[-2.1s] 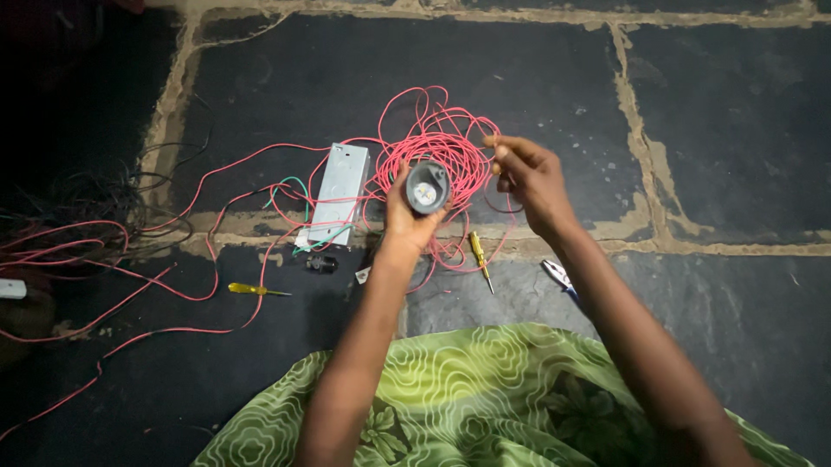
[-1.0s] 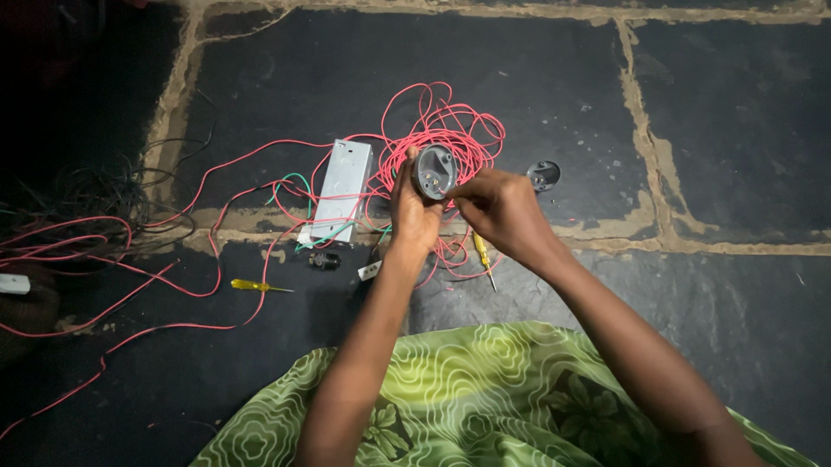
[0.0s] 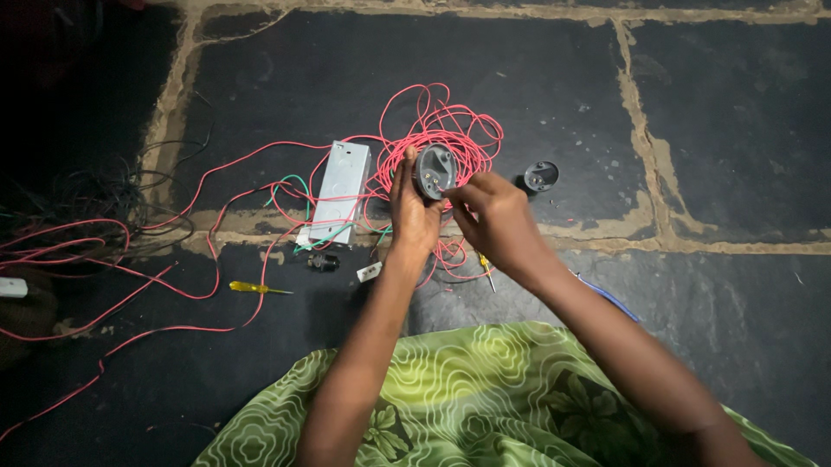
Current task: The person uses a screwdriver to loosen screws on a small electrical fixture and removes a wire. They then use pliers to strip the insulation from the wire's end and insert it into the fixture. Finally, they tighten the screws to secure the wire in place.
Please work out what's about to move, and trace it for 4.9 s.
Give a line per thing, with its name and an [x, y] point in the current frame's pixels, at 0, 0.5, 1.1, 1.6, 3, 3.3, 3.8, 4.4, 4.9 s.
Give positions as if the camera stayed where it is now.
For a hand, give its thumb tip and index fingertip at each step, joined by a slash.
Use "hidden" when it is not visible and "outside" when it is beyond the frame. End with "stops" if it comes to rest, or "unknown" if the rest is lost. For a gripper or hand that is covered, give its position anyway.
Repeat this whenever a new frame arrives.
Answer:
grey round bulb holder: [435, 173] [437, 176] [438, 182] [446, 184] [443, 173] [441, 168] [384, 115] [220, 101] [253, 110]
short red wire: [467, 279] [463, 301] [464, 282] [460, 279] [460, 290] [454, 298] [448, 302] [399, 161] [445, 135]
left hand: [404, 156]/[418, 151] [407, 156]/[418, 161] [408, 158]/[421, 156] [419, 160]/[431, 157] [428, 179]/[434, 164] [419, 169]/[440, 163] [344, 119]/[407, 119] [166, 110]/[267, 94] [205, 119]/[288, 113]
right hand: [458, 207]/[450, 191] [451, 213]/[447, 197] [451, 204]/[457, 211] [451, 204]/[457, 208] [496, 158]/[490, 164] [532, 176]/[531, 184] [499, 218]/[472, 221] [566, 181]/[567, 180] [627, 140]/[619, 139]

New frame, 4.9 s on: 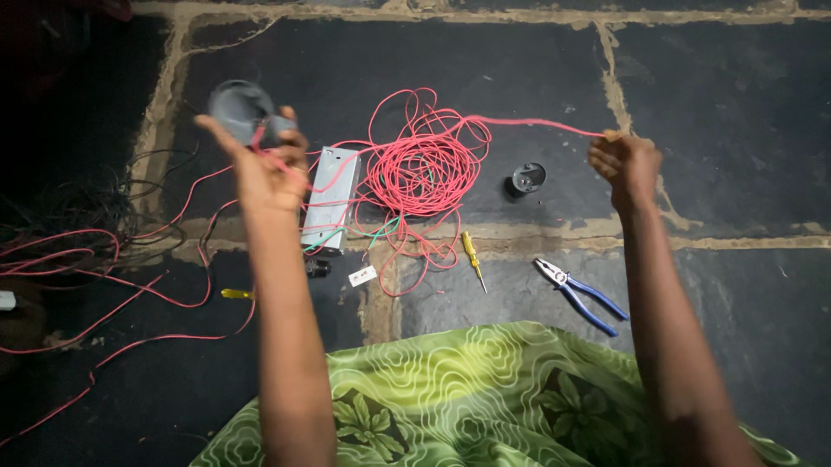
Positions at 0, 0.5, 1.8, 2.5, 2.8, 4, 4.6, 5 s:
grey round bulb holder: [243, 112] [392, 150] [427, 154] [436, 157] [439, 156] [439, 213] stops
short red wire: [435, 134] [505, 123] [455, 310] [463, 323] [460, 319] [450, 297] stops
left hand: [194, 121]/[277, 114] [358, 140]/[404, 154] [399, 160]/[408, 144] [410, 165]/[425, 144] [413, 164]/[428, 144] [437, 182]/[447, 184] [449, 187]/[459, 187] [447, 185]/[454, 187]
right hand: [614, 136]/[606, 135] [571, 126]/[566, 98] [447, 183]/[443, 172] [444, 184]/[448, 182] [445, 182]/[452, 182] [461, 174]/[456, 171] stops

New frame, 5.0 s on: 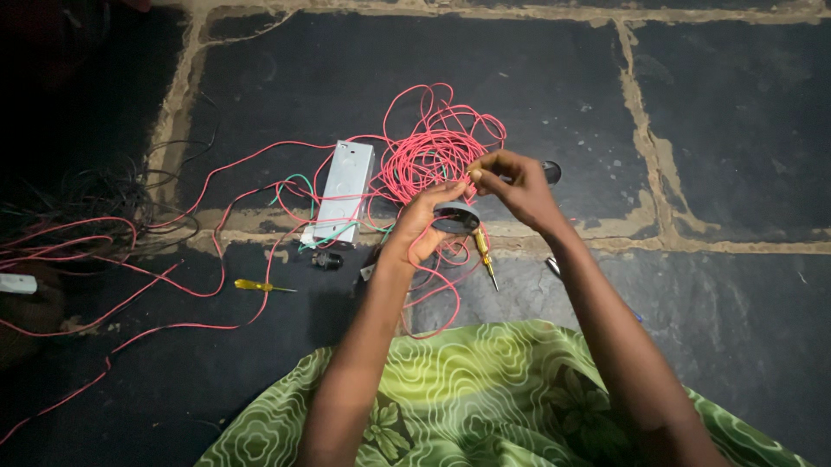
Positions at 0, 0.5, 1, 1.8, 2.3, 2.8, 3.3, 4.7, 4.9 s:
grey round bulb holder: [456, 217] [462, 219] [459, 217] [453, 220] [454, 217] [447, 204] [474, 201] [468, 188] [466, 187]
short red wire: [457, 298] [460, 298] [460, 298] [450, 297] [453, 297] [463, 286] [496, 305] [491, 298] [489, 303]
left hand: [458, 186]/[466, 188] [467, 187]/[475, 191] [463, 184]/[471, 188] [459, 186]/[467, 193] [458, 184]/[467, 195] [435, 169]/[457, 181] [466, 181]/[476, 191] [458, 172]/[470, 172] [459, 169]/[470, 166]
right hand: [477, 174]/[471, 170] [487, 167]/[480, 178] [481, 174]/[474, 163] [479, 175]/[474, 183] [475, 180]/[474, 170] [514, 176]/[513, 181] [571, 202]/[569, 196] [479, 195]/[481, 189] [477, 199]/[477, 192]

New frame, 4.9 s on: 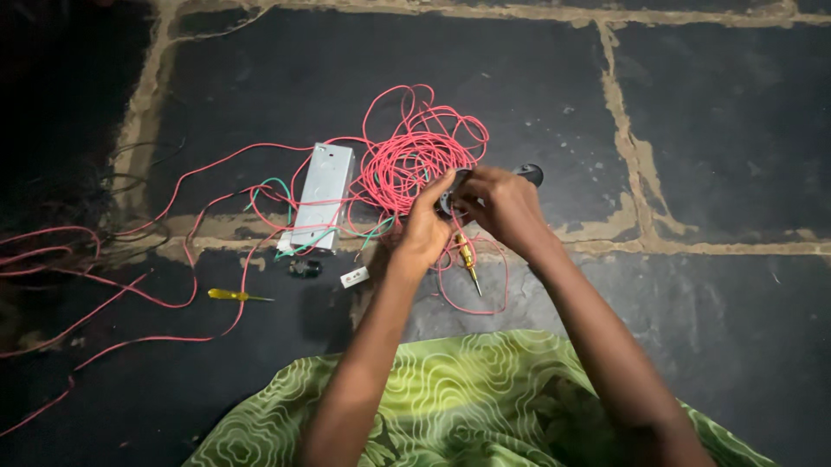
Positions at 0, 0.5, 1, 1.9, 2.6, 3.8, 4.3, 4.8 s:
right hand: [464, 206]/[464, 199] [465, 207]/[462, 197] [465, 209]/[459, 196] [456, 200]/[468, 189] [463, 200]/[471, 191] [463, 201]/[468, 192] [462, 197]/[466, 187] [491, 169]/[495, 165]

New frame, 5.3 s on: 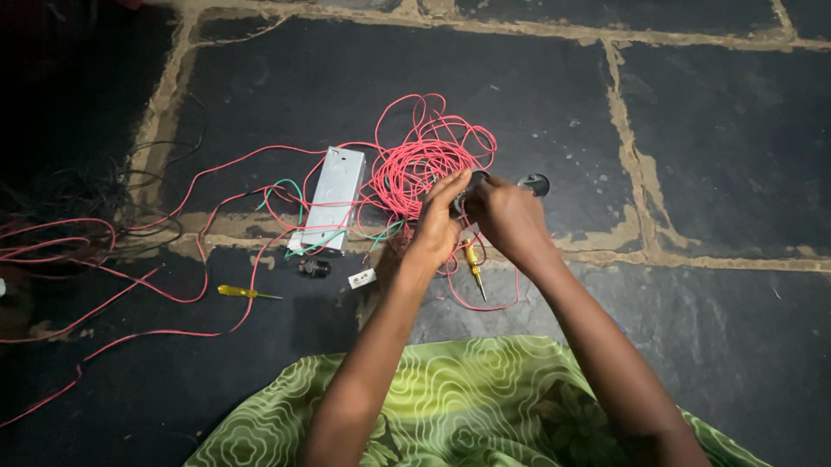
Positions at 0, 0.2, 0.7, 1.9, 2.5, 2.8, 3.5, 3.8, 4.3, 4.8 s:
grey round bulb holder: [469, 192] [467, 191] [458, 180] [452, 171] [465, 177] [471, 178] stops
short red wire: [484, 309] [485, 311] [489, 307] [486, 297] [497, 299] stops
left hand: [461, 178]/[466, 168] [459, 176]/[466, 169] [443, 164]/[458, 163] [431, 158]/[447, 157] [441, 163]/[464, 161] [449, 164]/[467, 160] [460, 161]/[474, 158] [461, 161]/[476, 155] [460, 163]/[471, 152] [459, 162]/[472, 159]
right hand: [472, 201]/[481, 197] [471, 206]/[479, 198] [497, 185]/[492, 185] [471, 205]/[465, 198] [495, 177]/[490, 168] [481, 186]/[481, 171] [480, 193]/[478, 177] [483, 190]/[484, 173] [478, 187]/[481, 174] [477, 186]/[484, 176]

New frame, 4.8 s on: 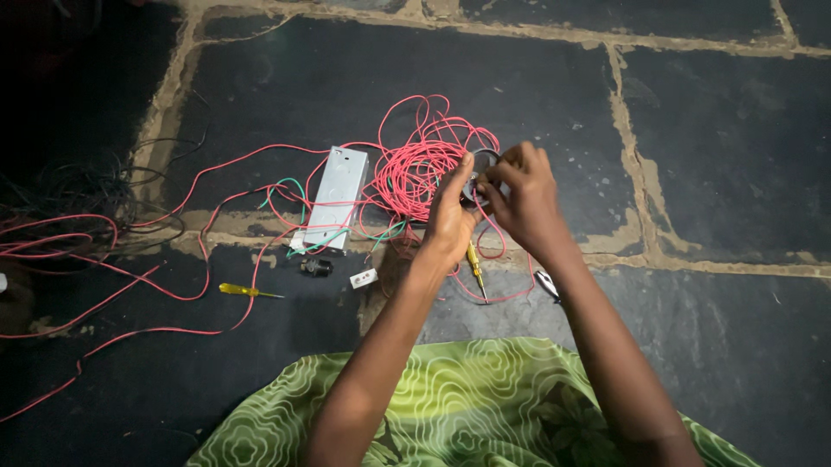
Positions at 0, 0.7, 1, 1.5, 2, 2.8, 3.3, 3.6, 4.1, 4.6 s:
grey round bulb holder: [478, 175] [471, 180] [471, 180] [457, 183] [450, 191] [457, 189] [460, 188] stops
short red wire: [500, 298] [500, 297] [500, 296] [499, 297] [492, 233] [491, 293] stops
yellow tester screwdriver: [475, 266] [475, 266] [475, 266] [475, 266] [525, 214] [506, 166] [489, 175] stops
left hand: [463, 161]/[476, 158] [457, 165]/[474, 168] [455, 162]/[475, 165] [437, 166]/[460, 172] [430, 173]/[457, 183] [438, 171]/[464, 184] [441, 168]/[467, 180] [442, 167]/[468, 178] stops
right hand: [481, 185]/[488, 175] [471, 193]/[483, 182] [479, 187]/[483, 178] [502, 196]/[510, 201] [514, 199]/[530, 175] [527, 152]/[537, 140] [511, 163]/[518, 145] [511, 165]/[516, 144] [511, 166]/[515, 143] [510, 167]/[513, 135]

